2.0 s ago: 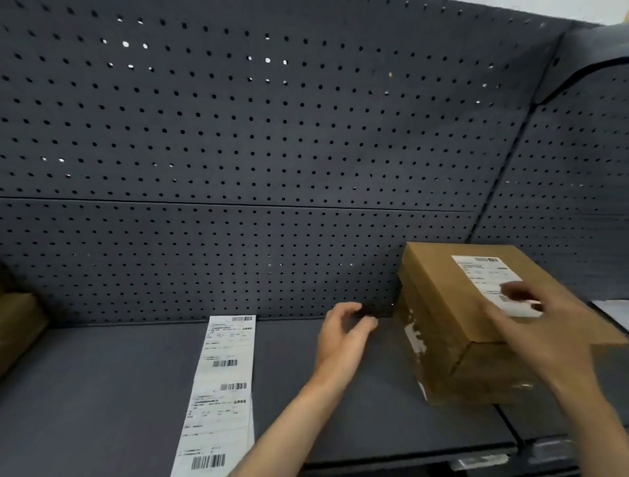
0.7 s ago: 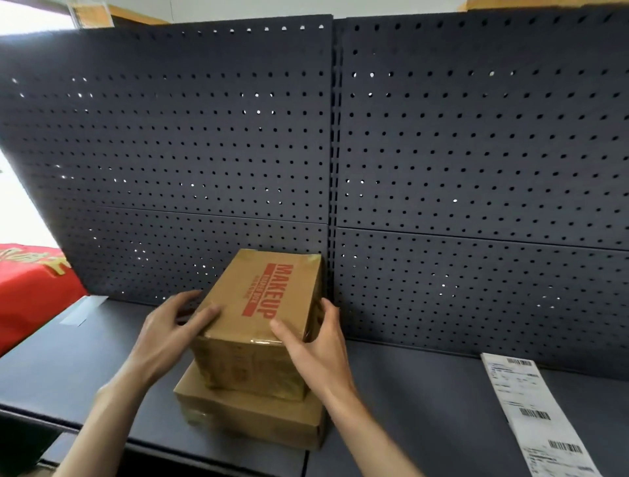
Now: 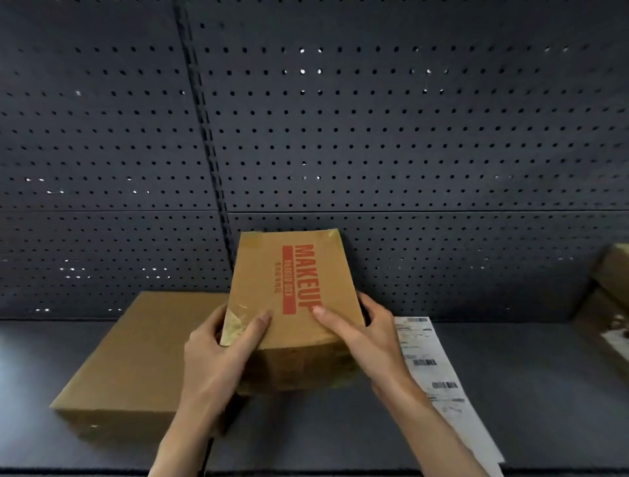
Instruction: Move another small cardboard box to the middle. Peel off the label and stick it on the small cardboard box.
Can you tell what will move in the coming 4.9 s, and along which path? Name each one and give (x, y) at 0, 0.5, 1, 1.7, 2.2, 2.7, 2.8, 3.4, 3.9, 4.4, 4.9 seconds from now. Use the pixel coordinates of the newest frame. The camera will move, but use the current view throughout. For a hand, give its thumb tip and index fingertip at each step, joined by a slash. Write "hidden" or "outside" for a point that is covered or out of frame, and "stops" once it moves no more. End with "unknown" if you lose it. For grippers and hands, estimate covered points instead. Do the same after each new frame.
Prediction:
small MAKEUP cardboard box: (293, 307) (504, 329) (552, 346) (546, 351) stops
white shipping label: (454, 408) (454, 408) (454, 408) (454, 408) (454, 408) (454, 408) (458, 421) (461, 412) (457, 406) (460, 365) (469, 309)
long white label backing strip: (444, 393) (444, 393) (444, 393) (444, 393) (444, 393) (444, 393) (447, 420) (457, 435) (455, 437) (433, 435) (422, 424)
left hand: (273, 318)/(261, 312) (490, 343)/(469, 329) (544, 356)/(514, 341) (447, 371)/(459, 377) (421, 409)/(428, 408) (440, 441)/(439, 447) (447, 436)/(437, 451) (474, 454)/(477, 433) (467, 458)/(470, 451) outside (413, 471)/(409, 468)
right hand: (311, 311)/(325, 294) (529, 346)/(523, 326) (574, 359)/(565, 343) (551, 378)/(559, 363) outside/(455, 459) outside/(458, 463) (470, 461)/(458, 447) (471, 443)/(465, 433) (476, 423)/(475, 429) (481, 322)/(480, 329) (513, 269)/(508, 273)

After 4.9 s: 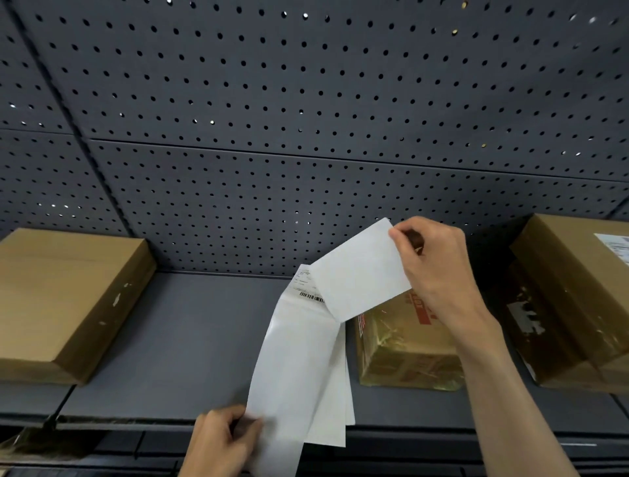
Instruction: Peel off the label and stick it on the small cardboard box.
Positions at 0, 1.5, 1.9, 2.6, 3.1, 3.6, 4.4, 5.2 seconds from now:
small MAKEUP cardboard box: (411, 329) (411, 329) (411, 329) (411, 329) (411, 329) (411, 329) (411, 329) (409, 314)
white shipping label: (360, 269) (365, 299) (416, 286) stops
long white label backing strip: (297, 379) (330, 361) stops
left hand: (264, 423)/(260, 421) (336, 293)/(337, 303) (375, 267)/(378, 296) (394, 264)/(386, 281) (393, 266)/(385, 280) (395, 268)/(380, 285) (431, 294)/(397, 247) (408, 323)/(379, 293)
right hand: (395, 230)/(392, 234) (398, 292)/(394, 290) (446, 282)/(442, 281) (443, 274)/(442, 280) (439, 277)/(441, 278) (438, 278)/(451, 274) (424, 302)/(434, 270) (433, 319)/(452, 305)

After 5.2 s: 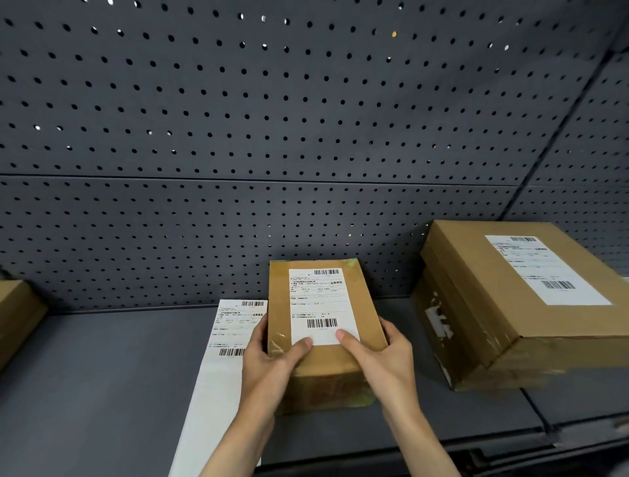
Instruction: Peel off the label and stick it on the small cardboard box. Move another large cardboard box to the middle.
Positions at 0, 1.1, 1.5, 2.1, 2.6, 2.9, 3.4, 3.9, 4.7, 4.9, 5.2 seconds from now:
small MAKEUP cardboard box: (322, 332) (584, 244) (573, 245) (501, 219) stops
large flat plain cardboard box: (16, 317) (16, 317) (16, 317) (16, 317) (16, 317) outside outside (8, 356) (78, 374) (86, 373) (89, 370)
white shipping label: (322, 306) (625, 195) (613, 197) hidden hidden hidden hidden hidden hidden hidden hidden
left hand: (311, 345)/(285, 315) outside/(535, 195) outside/(530, 200) (295, 379)/(293, 374) outside outside outside outside outside outside outside
right hand: (336, 337)/(358, 320) outside outside (406, 292)/(418, 293) outside/(26, 403) outside outside (24, 401)/(89, 341) (81, 416)/(143, 359) (82, 415)/(148, 355) (165, 372)/(188, 351)

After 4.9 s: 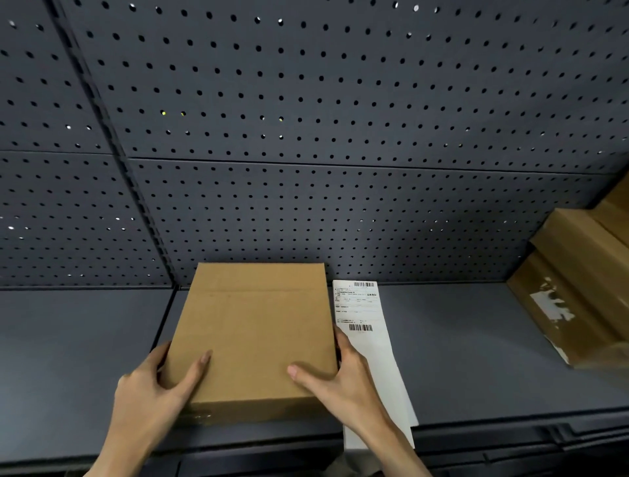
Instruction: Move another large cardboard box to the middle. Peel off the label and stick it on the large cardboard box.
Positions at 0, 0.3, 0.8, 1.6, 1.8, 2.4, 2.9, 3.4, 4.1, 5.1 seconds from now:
white shipping label: (358, 308) (358, 308) (358, 308) (375, 307) (376, 307) (377, 306) (375, 309) (377, 314) (431, 273) (440, 256)
long white label backing strip: (378, 366) (378, 366) (378, 366) (383, 374) (386, 374) (388, 375) (388, 375) (390, 376) (390, 365) (384, 362)
left hand: (209, 352)/(184, 340) (211, 348)/(182, 337) (360, 393)/(349, 377) (388, 357)/(371, 337) (386, 350)/(386, 353) (385, 359)/(376, 343) (382, 356)/(390, 340) (376, 358)/(389, 364) (368, 358)/(380, 366) (400, 346)/(400, 316)
right hand: (287, 374)/(315, 326) (337, 341)/(343, 324) (356, 349)/(353, 322) (397, 343)/(386, 335) (396, 343)/(388, 333) (388, 340)/(384, 335) (381, 346)/(374, 337) (392, 322)/(391, 330) (463, 237)/(456, 243) (467, 231)/(461, 229)

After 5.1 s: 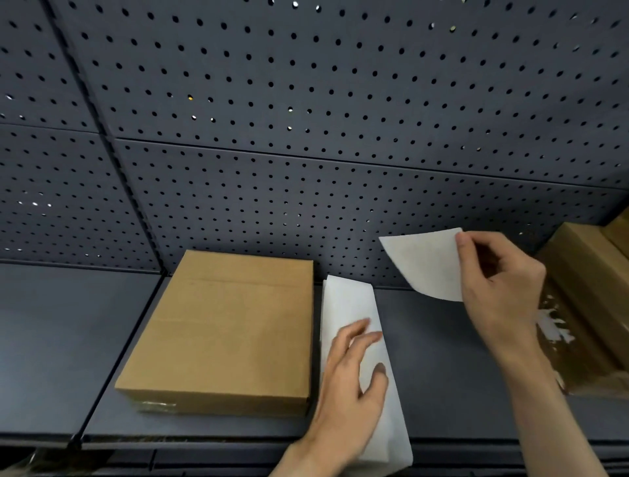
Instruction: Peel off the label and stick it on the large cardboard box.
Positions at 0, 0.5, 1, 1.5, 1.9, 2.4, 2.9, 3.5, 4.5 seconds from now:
white shipping label: (430, 263) (289, 286) (241, 302) (231, 301) (234, 305) (236, 309) (232, 309) (232, 309) (227, 307)
left hand: (376, 354)/(380, 322) (272, 278)/(284, 288) (219, 290)/(224, 300) (201, 284)/(207, 303) (204, 282)/(201, 302) (209, 292)/(207, 299) (209, 288)/(204, 296) (212, 286)/(201, 294) (201, 335)/(199, 287)
right hand: (458, 239)/(452, 236) (279, 316)/(285, 315) (283, 294)/(280, 302) (270, 291)/(264, 298) (269, 287)/(272, 309) (271, 287)/(275, 302) (265, 286)/(272, 293) (261, 290)/(270, 285) (254, 337)/(274, 312)

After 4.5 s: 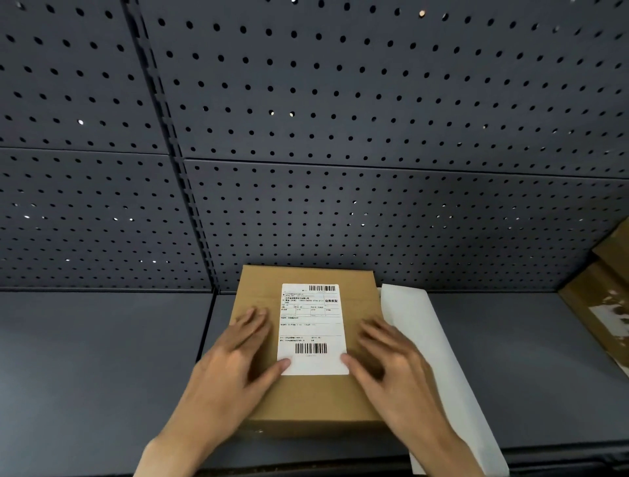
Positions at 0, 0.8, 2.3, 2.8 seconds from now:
large flat plain cardboard box: (309, 350) (346, 345) (588, 340) (595, 342)
white shipping label: (312, 329) (357, 320) (598, 319) (607, 319)
left hand: (295, 361)/(275, 308) (319, 400)/(272, 340) (581, 357)/(522, 332) (580, 351)/(528, 321)
right hand: (340, 357)/(350, 328) (413, 358)/(424, 330) outside outside

